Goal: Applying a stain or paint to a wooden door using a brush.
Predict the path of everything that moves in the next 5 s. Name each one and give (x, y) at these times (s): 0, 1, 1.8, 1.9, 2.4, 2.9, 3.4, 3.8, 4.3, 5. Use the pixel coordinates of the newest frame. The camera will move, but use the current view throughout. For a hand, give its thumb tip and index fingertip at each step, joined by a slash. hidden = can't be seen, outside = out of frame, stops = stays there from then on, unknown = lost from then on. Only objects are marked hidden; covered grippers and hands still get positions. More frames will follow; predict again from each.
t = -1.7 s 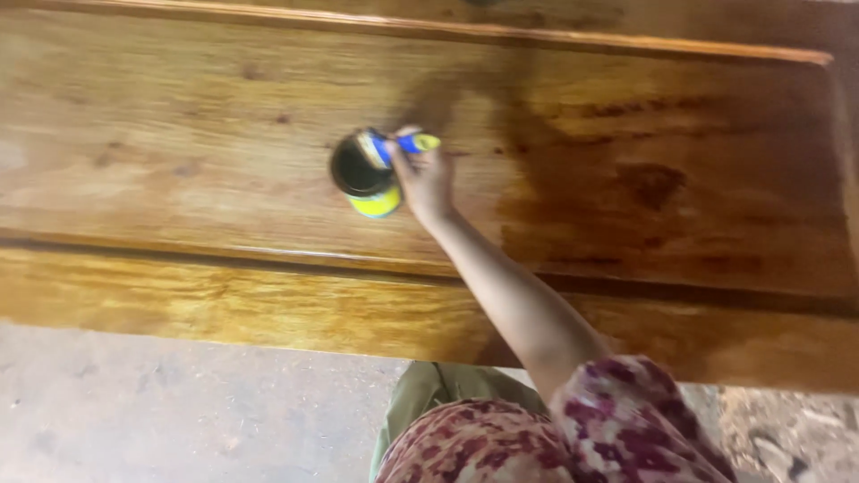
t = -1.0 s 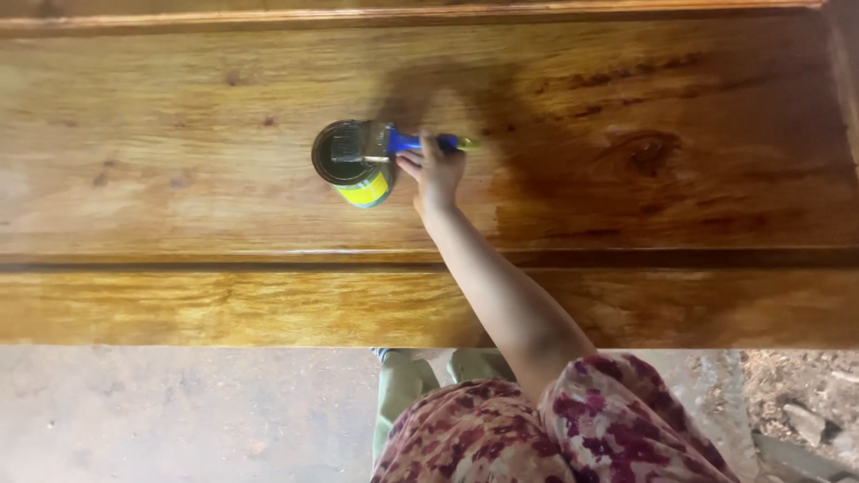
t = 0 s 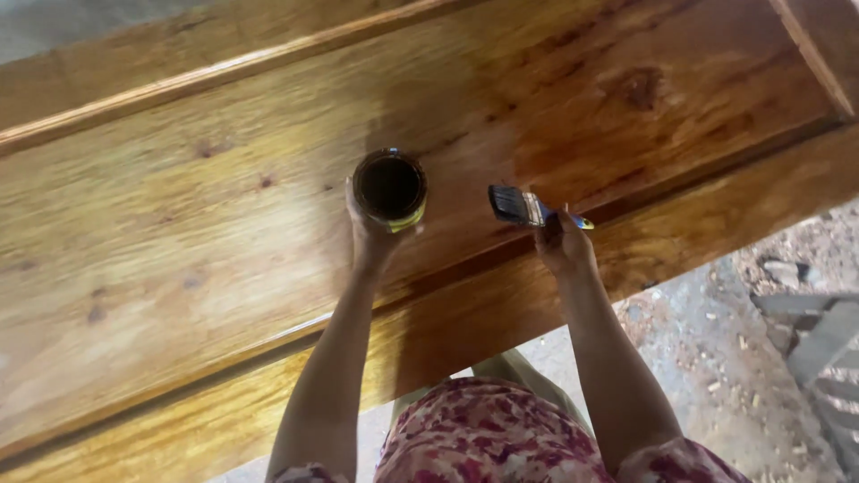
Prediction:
yellow-labeled can of wood stain: (391, 190) (314, 223) (314, 223) (314, 223) (314, 223) (314, 223) (314, 223) (314, 223) (314, 223) (318, 204)
blue and yellow paintbrush: (541, 212) (609, 200) (509, 228) (560, 210) (399, 207) (576, 125) (400, 152) (583, 74) (367, 115) (371, 110)
left hand: (418, 229)/(352, 187) (325, 289)/(259, 246) (295, 309)/(245, 260) (296, 310)/(244, 261) (296, 308)/(246, 261) (295, 308)/(249, 268) (295, 306)/(249, 258) (295, 306)/(250, 256) (331, 280)/(257, 239) (359, 224)/(285, 197)
right hand: (566, 200)/(555, 204) (603, 194)/(615, 194) (508, 227)/(514, 233) (564, 202)/(571, 207) (395, 217)/(399, 212) (578, 113)/(587, 121) (394, 148)/(400, 156) (589, 65)/(573, 73) (361, 116)/(364, 113) (367, 111)/(369, 102)

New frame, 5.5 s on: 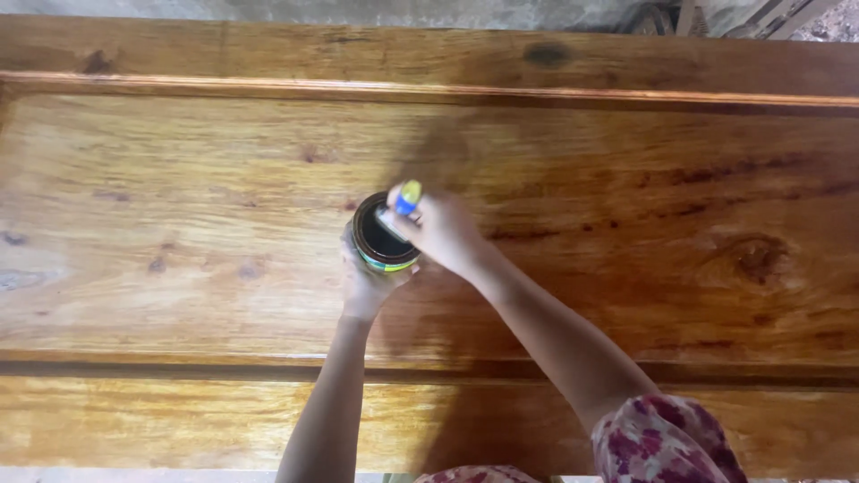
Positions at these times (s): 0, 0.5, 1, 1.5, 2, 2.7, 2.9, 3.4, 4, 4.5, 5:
yellow-labeled can of wood stain: (385, 235) (382, 234) (401, 233) (405, 225) (355, 235) (346, 244) (346, 247) (344, 244) (351, 242) (344, 242) (344, 242)
blue and yellow paintbrush: (401, 213) (388, 214) (388, 203) (436, 181) (522, 139) (544, 109) (416, 115) (599, 135) (413, 138) (633, 164) (517, 135)
left hand: (419, 265)/(357, 218) (417, 265)/(355, 218) (422, 263)/(361, 210) (422, 263)/(363, 208) (390, 265)/(331, 222) (383, 272)/(334, 242) (383, 275)/(338, 246) (382, 274)/(342, 244) (382, 270)/(329, 243) (379, 272)/(329, 246) (382, 270)/(341, 241)
right hand: (385, 216)/(391, 209) (377, 231)/(382, 219) (386, 216)/(390, 191) (427, 190)/(436, 178) (528, 123)/(540, 122) (562, 100)/(557, 103) (409, 116)/(413, 109) (610, 117)/(622, 115) (408, 143)/(411, 132) (641, 150)/(653, 146) (516, 134)/(516, 133)

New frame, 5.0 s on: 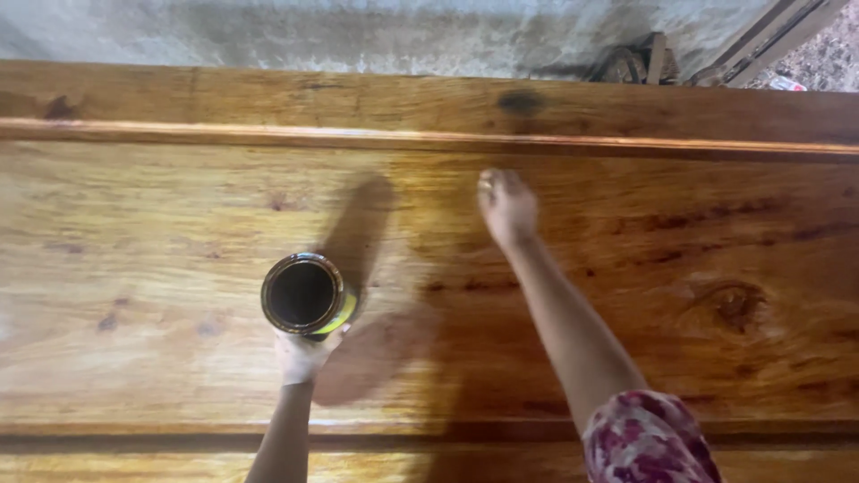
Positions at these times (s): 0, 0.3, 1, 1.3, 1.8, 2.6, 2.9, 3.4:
yellow-labeled can of wood stain: (307, 295) (305, 299) (304, 295) (304, 291) (304, 290) (315, 281) (310, 287) (169, 373)
blue and yellow paintbrush: (489, 182) (606, 160) (496, 174) (568, 210) (580, 235) (627, 282) (412, 308) (647, 350)
left hand: (347, 326)/(304, 295) (344, 327)/(302, 298) (345, 325)/(298, 299) (345, 322)/(297, 294) (345, 323)/(294, 294) (350, 319)/(290, 279) (342, 320)/(281, 273) (214, 403)/(166, 344)
right hand: (488, 182)/(488, 180) (616, 141)/(621, 146) (487, 178)/(490, 171) (581, 197)/(580, 198) (585, 221)/(576, 219) (640, 265)/(625, 273) (446, 308)/(436, 295) (651, 337)/(655, 348)

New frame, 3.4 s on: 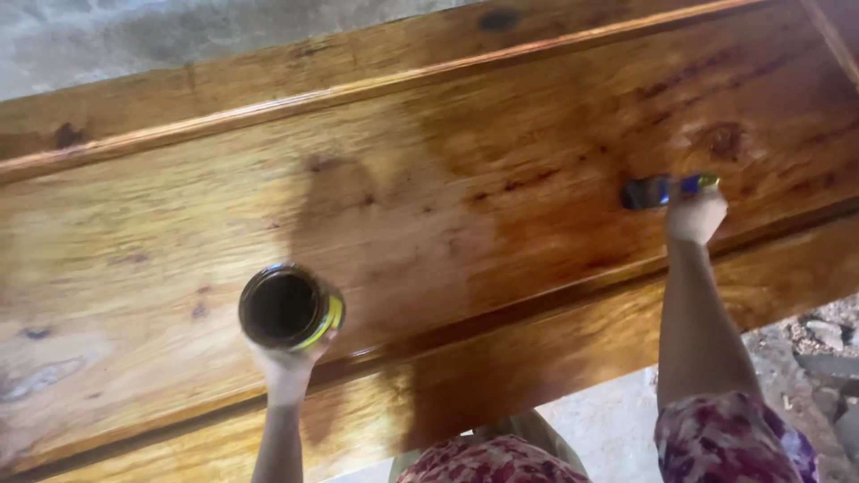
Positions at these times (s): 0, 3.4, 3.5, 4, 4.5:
yellow-labeled can of wood stain: (290, 309) (304, 355) (306, 353) (253, 373) (192, 386)
blue and yellow paintbrush: (668, 189) (529, 213) (490, 231) (281, 363) (169, 407)
left hand: (335, 325)/(278, 286) (353, 424)/(298, 395) (346, 366)/(290, 330) (287, 398)/(212, 360) (234, 414)/(144, 377)
right hand: (669, 176)/(674, 185) (550, 199)/(548, 199) (522, 213)/(521, 214) (300, 349)/(300, 333) (158, 418)/(162, 401)

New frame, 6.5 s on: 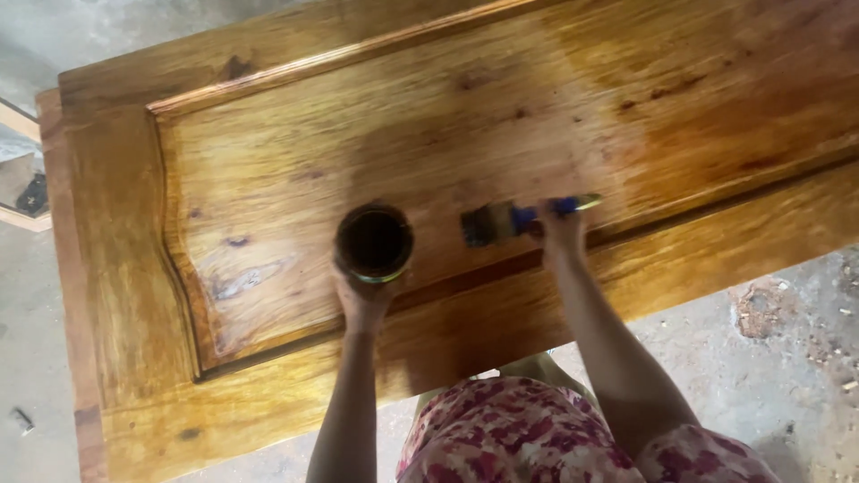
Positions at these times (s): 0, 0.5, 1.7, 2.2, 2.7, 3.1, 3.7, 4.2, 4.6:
yellow-labeled can of wood stain: (374, 244) (319, 266) (312, 258) (314, 259) (308, 259) (313, 250) (308, 242) stops
blue and yellow paintbrush: (523, 216) (725, 160) (475, 253) (640, 167) (447, 186) (579, 137) (414, 164) (684, 47) (421, 135)
left hand: (408, 266)/(343, 235) (360, 281)/(294, 256) (350, 289)/(298, 260) (351, 301)/(284, 277) (356, 273)/(312, 253) (360, 262)/(310, 241) (357, 255)/(310, 241) stops
right hand: (550, 199)/(554, 201) (761, 153)/(747, 153) (504, 261)/(488, 254) (639, 158)/(647, 163) (451, 185)/(451, 183) (589, 128)/(590, 136) (417, 167)/(419, 159) (659, 51)/(675, 50) (420, 130)/(422, 128)

